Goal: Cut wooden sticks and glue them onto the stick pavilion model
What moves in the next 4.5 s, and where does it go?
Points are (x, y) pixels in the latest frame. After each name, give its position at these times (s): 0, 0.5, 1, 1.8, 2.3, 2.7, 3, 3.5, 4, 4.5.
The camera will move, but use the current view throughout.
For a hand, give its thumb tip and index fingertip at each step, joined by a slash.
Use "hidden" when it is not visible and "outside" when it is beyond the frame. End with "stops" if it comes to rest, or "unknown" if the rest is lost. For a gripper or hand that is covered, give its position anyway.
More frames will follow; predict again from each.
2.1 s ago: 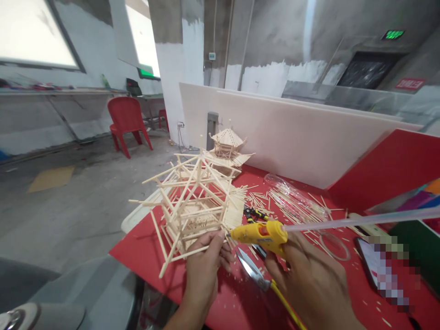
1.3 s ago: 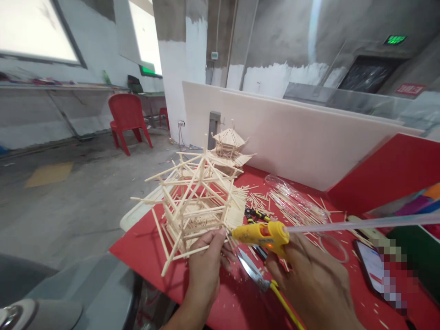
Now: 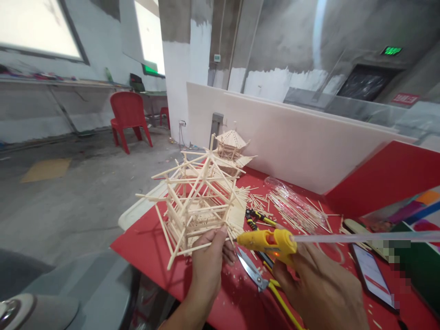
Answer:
yellow hot glue gun: (273, 243) (281, 247) (283, 246) (285, 250) (320, 263) (341, 271) (361, 279) stops
left hand: (229, 226)/(230, 244) (231, 226)/(230, 242) (234, 236)/(230, 235) (233, 234)/(229, 236) (231, 230)/(230, 242) (232, 227)/(227, 236) (232, 226)/(228, 236) (231, 228)/(227, 234) stops
right hand: (284, 253)/(287, 263) (291, 260)/(292, 267) (289, 257)/(289, 257) (292, 263)/(291, 263) unknown

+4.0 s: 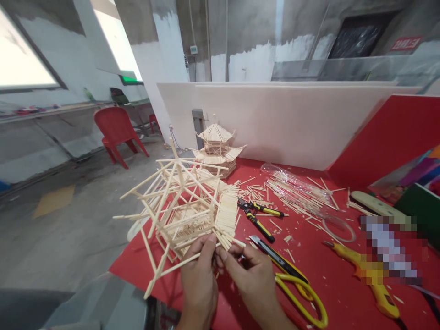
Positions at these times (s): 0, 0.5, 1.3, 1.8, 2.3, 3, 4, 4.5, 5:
left hand: (218, 236)/(217, 241) (216, 237)/(217, 243) (215, 242)/(211, 234) (216, 242)/(211, 233) (217, 242)/(211, 233) (217, 242)/(212, 233) (215, 243)/(212, 233) (216, 244)/(211, 234) (216, 247)/(211, 236)

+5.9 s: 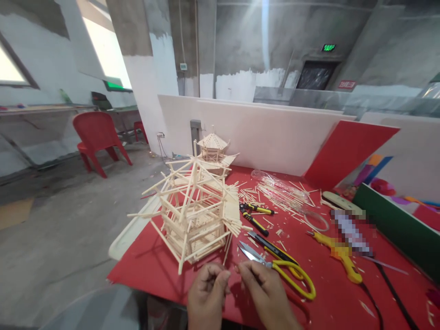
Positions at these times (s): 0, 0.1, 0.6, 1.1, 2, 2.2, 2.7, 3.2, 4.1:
scissors with yellow and red handles: (269, 265) (269, 265) (269, 265) (269, 265) (269, 265) (269, 265) (269, 265) (269, 265) (283, 258)
thin wooden stick: (228, 250) (228, 250) (228, 250) (228, 250) (228, 250) (228, 250) (228, 250) (228, 250) (238, 242)
left hand: (227, 268)/(225, 281) (225, 270)/(226, 278) (232, 267)/(234, 281) (256, 275)/(259, 300) (261, 267)/(259, 292) (261, 266)/(258, 296) (241, 264)/(243, 300) (222, 266)/(222, 267) (244, 266)/(236, 263)
right hand: (240, 266)/(238, 280) (240, 267)/(238, 284) (234, 278)/(228, 267) (267, 255)/(270, 274) (281, 270)/(274, 270) (284, 269)/(276, 268) (282, 259)/(276, 261) (284, 254)/(278, 246) (282, 246)/(275, 245)

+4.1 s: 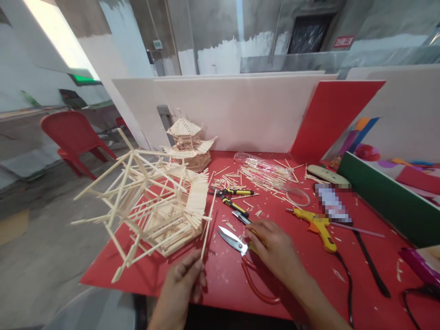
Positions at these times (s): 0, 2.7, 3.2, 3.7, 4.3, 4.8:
scissors with yellow and red handles: (244, 247) hidden (227, 259) stops
thin wooden stick: (206, 234) (201, 256) (202, 254) stops
left hand: (207, 259)/(206, 255) (193, 242)/(194, 256) (192, 238)/(193, 251) (193, 237)/(193, 247) stops

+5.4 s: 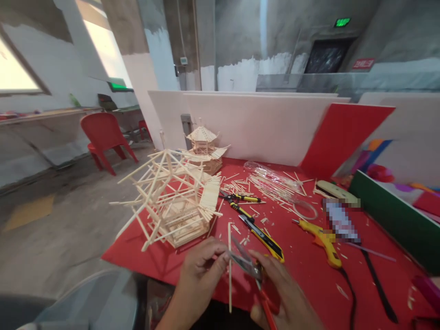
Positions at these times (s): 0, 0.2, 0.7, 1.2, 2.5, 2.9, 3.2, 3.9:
scissors with yellow and red handles: (256, 271) (263, 273) (272, 266) (274, 263) (282, 248) (270, 255) (278, 263) (263, 262)
thin wooden stick: (230, 266) (242, 267) (255, 249) (258, 246) (246, 235) (245, 224) (242, 224) (234, 238)
left hand: (229, 253)/(233, 268) (241, 261)/(250, 273) (257, 256)/(264, 262) (261, 249)/(263, 271) (246, 228)/(251, 228) (255, 223)/(251, 228) (239, 220)/(234, 224) (241, 242)/(240, 247)
right hand: (254, 299)/(254, 254) (258, 301)/(256, 252) (268, 287)/(264, 254) (269, 281)/(264, 256) (274, 255)/(271, 241) (265, 264)/(263, 243) (272, 279)/(270, 252) (259, 281)/(258, 252)

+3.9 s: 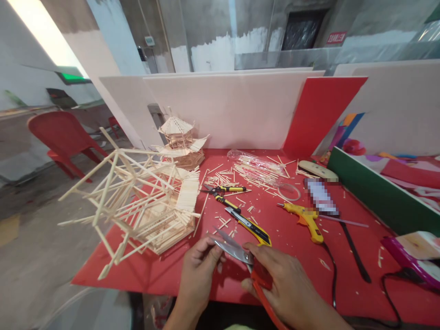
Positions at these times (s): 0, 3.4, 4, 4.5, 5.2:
yellow hot glue gun: (305, 217) (246, 214) (189, 206) (185, 208) (191, 208)
scissors with yellow and red handles: (249, 259) (235, 253) stops
thin wooden stick: (216, 240) (177, 224) (173, 228) stops
left hand: (222, 245)/(223, 248) (176, 222)/(180, 240) (174, 226)/(180, 244) stops
right hand: (246, 280)/(243, 249) (257, 222)/(253, 221) (195, 212)/(204, 204) (198, 211)/(203, 211) (202, 212)/(207, 212)

